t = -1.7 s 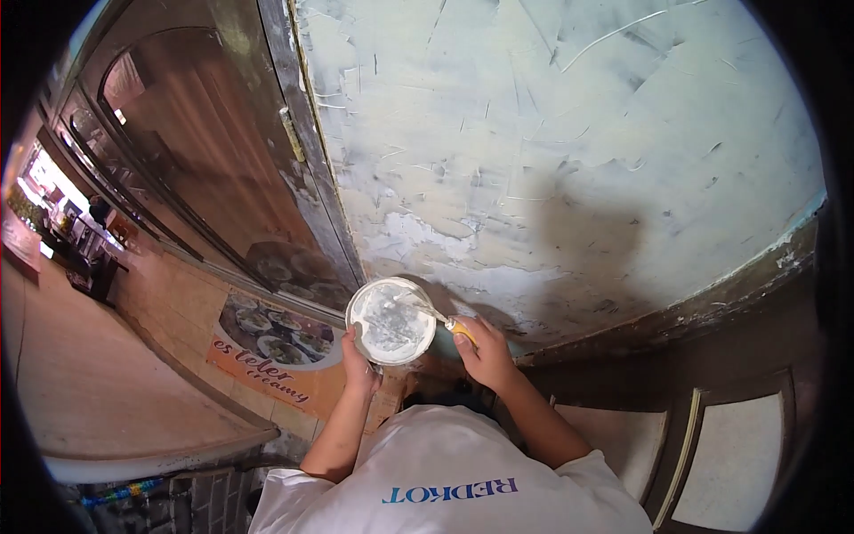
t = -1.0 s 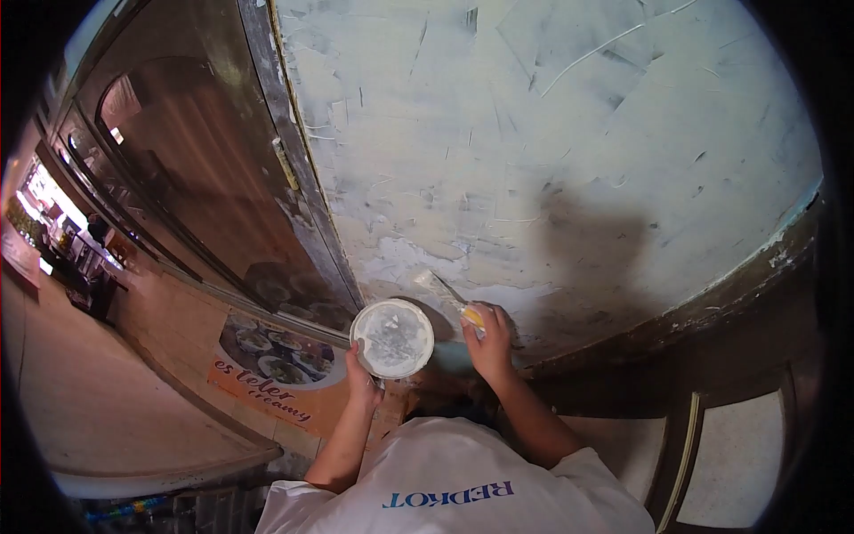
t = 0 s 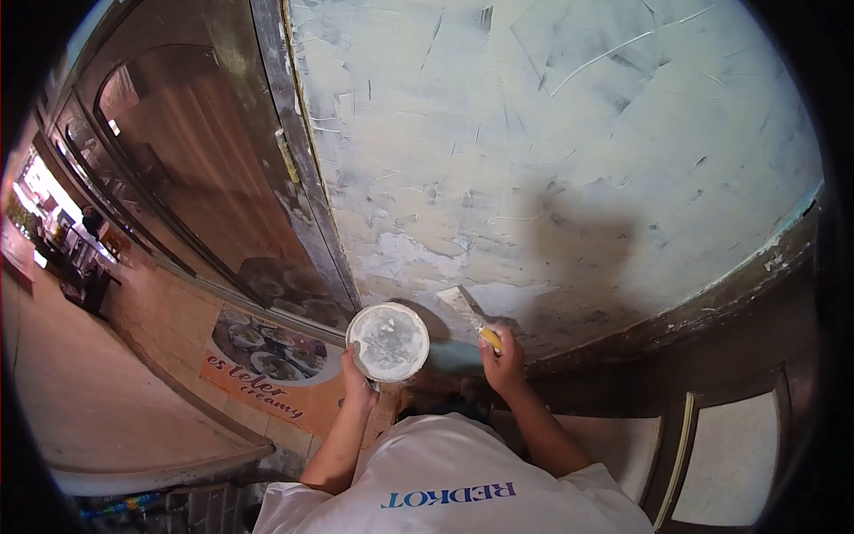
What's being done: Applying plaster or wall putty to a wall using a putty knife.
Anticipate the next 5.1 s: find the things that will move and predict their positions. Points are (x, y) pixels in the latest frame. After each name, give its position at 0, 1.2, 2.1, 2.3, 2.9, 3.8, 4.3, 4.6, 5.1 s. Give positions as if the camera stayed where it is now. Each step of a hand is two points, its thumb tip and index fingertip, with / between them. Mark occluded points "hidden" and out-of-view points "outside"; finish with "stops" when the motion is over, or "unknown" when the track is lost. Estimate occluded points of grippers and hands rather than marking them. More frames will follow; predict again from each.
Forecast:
round white putty tub: (387, 343) (404, 350) (407, 350) (410, 348) (399, 355) (382, 342) (380, 344) (381, 342) (361, 330)
putty knife with yellow handle: (472, 319) (476, 304) (509, 334) (519, 318) (506, 317) (428, 340) (419, 338) (428, 336) (406, 301)
left hand: (348, 345)/(367, 336) (366, 349)/(385, 341) (370, 346)/(390, 339) (372, 343)/(390, 337) (361, 350)/(378, 344) (348, 357)/(351, 338) (337, 354)/(354, 339) (337, 350)/(356, 335) (318, 342)/(337, 324)
right hand: (485, 339)/(490, 328) (475, 324)/(487, 315) (502, 341)/(514, 331) (507, 331)/(518, 326) (497, 327)/(491, 330) (451, 355)/(455, 339) (441, 355)/(442, 337) (445, 351)/(446, 334) (416, 327)/(422, 309)

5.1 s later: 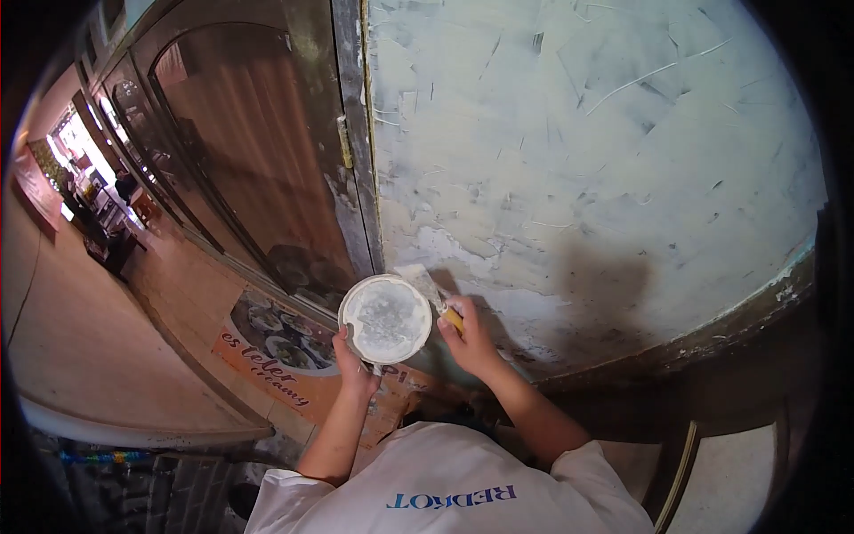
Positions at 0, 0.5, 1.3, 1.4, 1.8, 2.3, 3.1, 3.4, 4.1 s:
round white putty tub: (386, 319) (372, 333) (386, 323) (392, 316) (395, 308) (401, 308) (400, 318) (409, 315) (411, 318)
putty knife with yellow handle: (434, 296) (430, 243) (458, 270) (463, 254) (589, 113) (620, 91) (653, 111) (605, 86) (646, 84)
left hand: (343, 325)/(363, 311) (331, 340)/(350, 326) (342, 328)/(364, 312) (348, 320)/(372, 307) (345, 310)/(372, 293) (352, 309)/(379, 293) (353, 318)/(380, 303) (361, 315)/(388, 300) (362, 318)/(390, 303)
right hand: (440, 322)/(447, 306) (431, 272)/(440, 256) (471, 296)/(469, 280) (489, 282)/(491, 257) (633, 168)/(626, 129) (668, 147)/(656, 108) (690, 153)/(682, 123) (670, 132)/(650, 105) (696, 129)/(686, 102)

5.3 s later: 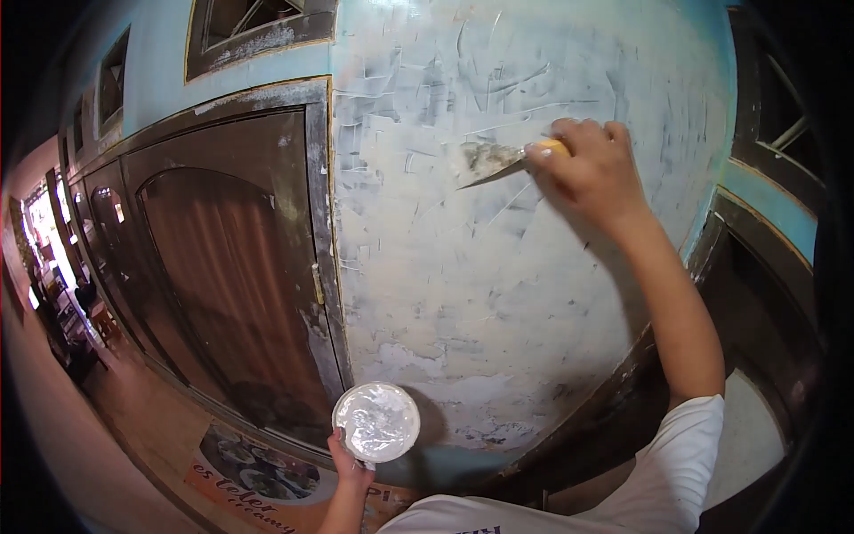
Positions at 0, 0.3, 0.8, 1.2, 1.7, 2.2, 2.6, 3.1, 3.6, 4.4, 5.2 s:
round white putty tub: (375, 423) (377, 418) (382, 416) (370, 419) (384, 414) (389, 415) (400, 411) (392, 417) (394, 419) (397, 405) (402, 415)
putty knife with yellow handle: (510, 156) (503, 152) (528, 133) (605, 91) (631, 100) (604, 91) (542, 82) (605, 75) (624, 129) (468, 394) (443, 396)
left hand: (335, 429)/(356, 414) (336, 425)/(357, 410) (340, 422)/(361, 407) (331, 426)/(351, 410) (343, 419)/(364, 404) (347, 420)/(370, 404) (358, 415)/(380, 401) (351, 420)/(373, 406) (352, 421)/(375, 407) (353, 410)/(374, 399) (361, 424)/(373, 413)
right hand: (555, 167)/(540, 152) (550, 162)/(533, 149) (569, 148)/(557, 132) (644, 114)/(635, 94) (665, 125)/(658, 105) (640, 111)/(631, 94) (590, 104)/(576, 82) (634, 112)/(632, 90) (633, 171)/(643, 150) (501, 405)/(492, 387) (459, 417)/(460, 398)

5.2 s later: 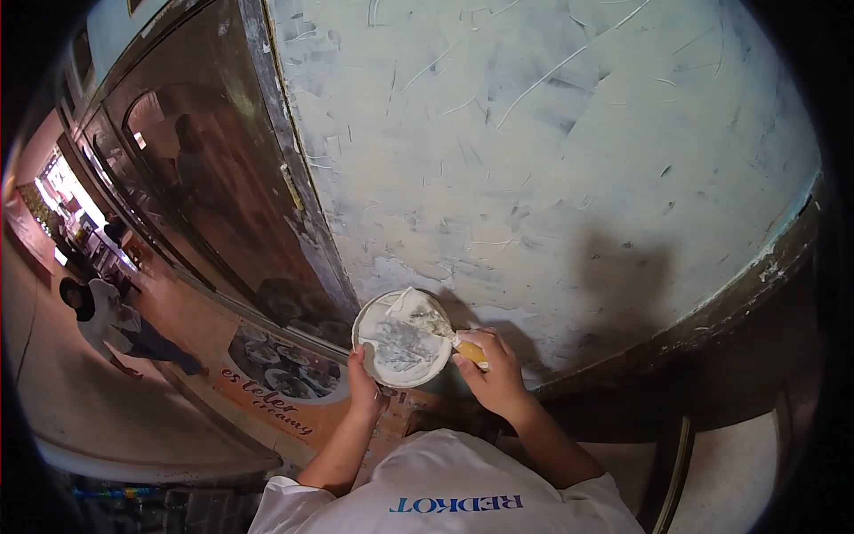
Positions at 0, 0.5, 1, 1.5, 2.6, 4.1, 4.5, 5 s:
round white putty tub: (403, 338) (390, 340) (376, 342) (353, 349) (332, 362) (446, 363) (434, 356) (444, 341)
putty knife with yellow handle: (444, 328) (434, 332) (416, 312) (400, 282) (408, 316) (479, 364) (493, 346) (532, 322)
left hand: (355, 346)/(372, 331) (343, 345)/(367, 335) (334, 350)/(356, 337) (316, 361)/(334, 347) (298, 376)/(313, 362) (404, 383)/(412, 363) (385, 373)/(405, 356) (385, 349)/(414, 331)
right hand: (460, 358)/(465, 335) (450, 349)/(450, 331) (427, 341)/(432, 323) (407, 313)/(414, 297) (404, 342)/(409, 337) (500, 382)/(500, 368) (513, 366)/(514, 351) (553, 345)/(535, 339)

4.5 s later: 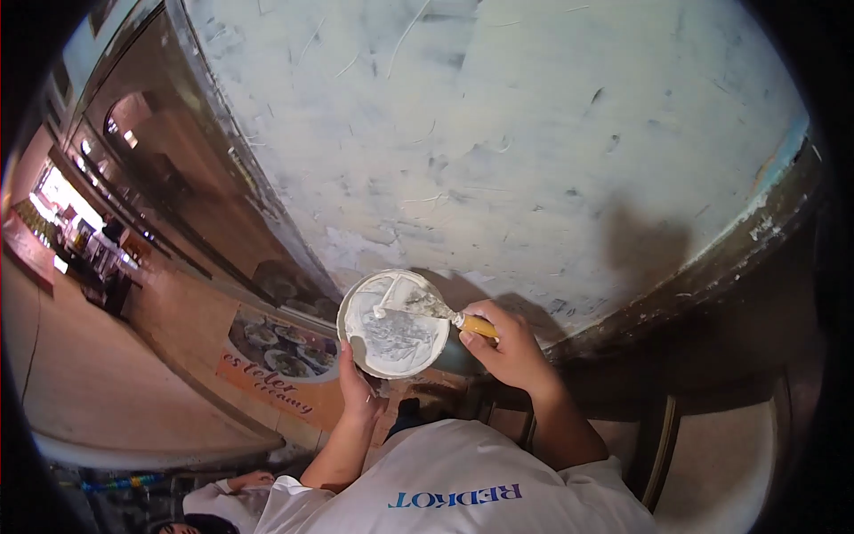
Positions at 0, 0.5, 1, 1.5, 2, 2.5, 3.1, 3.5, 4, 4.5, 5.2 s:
round white putty tub: (394, 324) (397, 307) (412, 302) (402, 311) (404, 310) (413, 308) (404, 312) (418, 312) (435, 311) (440, 306) (450, 310)
putty knife with yellow handle: (443, 311) (483, 285) (586, 209) (582, 201) (622, 169) (603, 219) (558, 266) (675, 202) (687, 229) (704, 222) (695, 168)
left hand: (342, 341)/(366, 325) (336, 316)/(370, 298) (345, 304)/(384, 291) (342, 313)/(378, 299) (345, 311)/(380, 297) (353, 308)/(387, 293) (346, 314)/(377, 298) (358, 311)/(391, 296) (372, 310)/(407, 295) (379, 303)/(413, 289) (390, 303)/(424, 291)
right hand: (465, 332)/(467, 317) (508, 310)/(489, 304) (554, 282)/(577, 247) (541, 261)/(546, 240) (576, 231)/(583, 212) (562, 276)/(563, 264) (534, 316)/(531, 305) (650, 245)/(645, 226) (663, 275)/(661, 250) (672, 260)/(700, 236) (665, 222)/(699, 193)

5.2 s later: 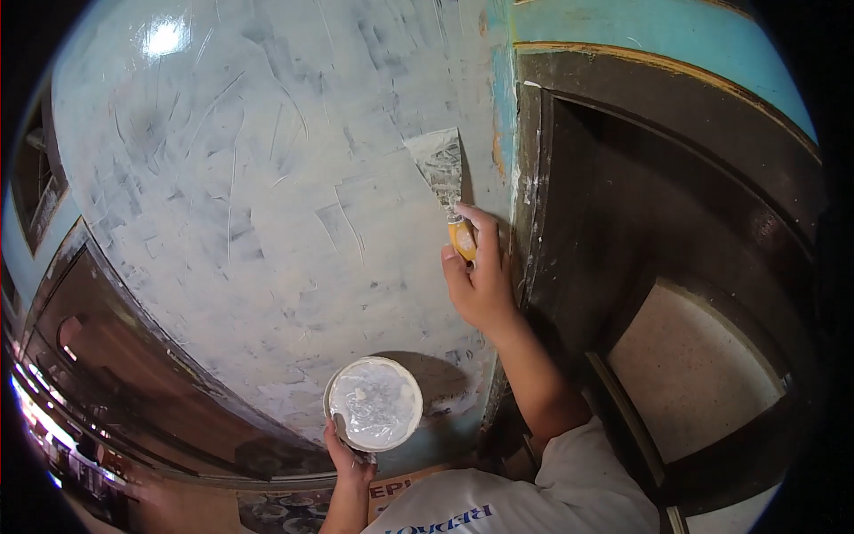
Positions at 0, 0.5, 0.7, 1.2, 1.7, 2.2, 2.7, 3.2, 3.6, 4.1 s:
round white putty tub: (374, 405) (375, 406) (375, 406) (366, 414) (337, 426) (325, 435) stops
putty knife with yellow handle: (450, 200) (491, 268) (481, 283) (474, 317) (359, 306) (194, 268) (185, 277) (279, 253) (353, 259) (457, 320)
left hand: (326, 420)/(349, 401) (327, 419)/(351, 402) (327, 420)/(351, 403) (322, 429)/(345, 414) (299, 447)/(320, 428) (290, 455)/(307, 436) stops
right hand: (452, 254)/(464, 213) (481, 308)/(496, 278) (474, 318)/(486, 291) (465, 356)/(473, 327) (388, 334)/(364, 308) (256, 279)/(201, 272) (241, 286)/(197, 280) (331, 277)/(286, 262) (396, 284)/(359, 267) (467, 344)/(458, 325)

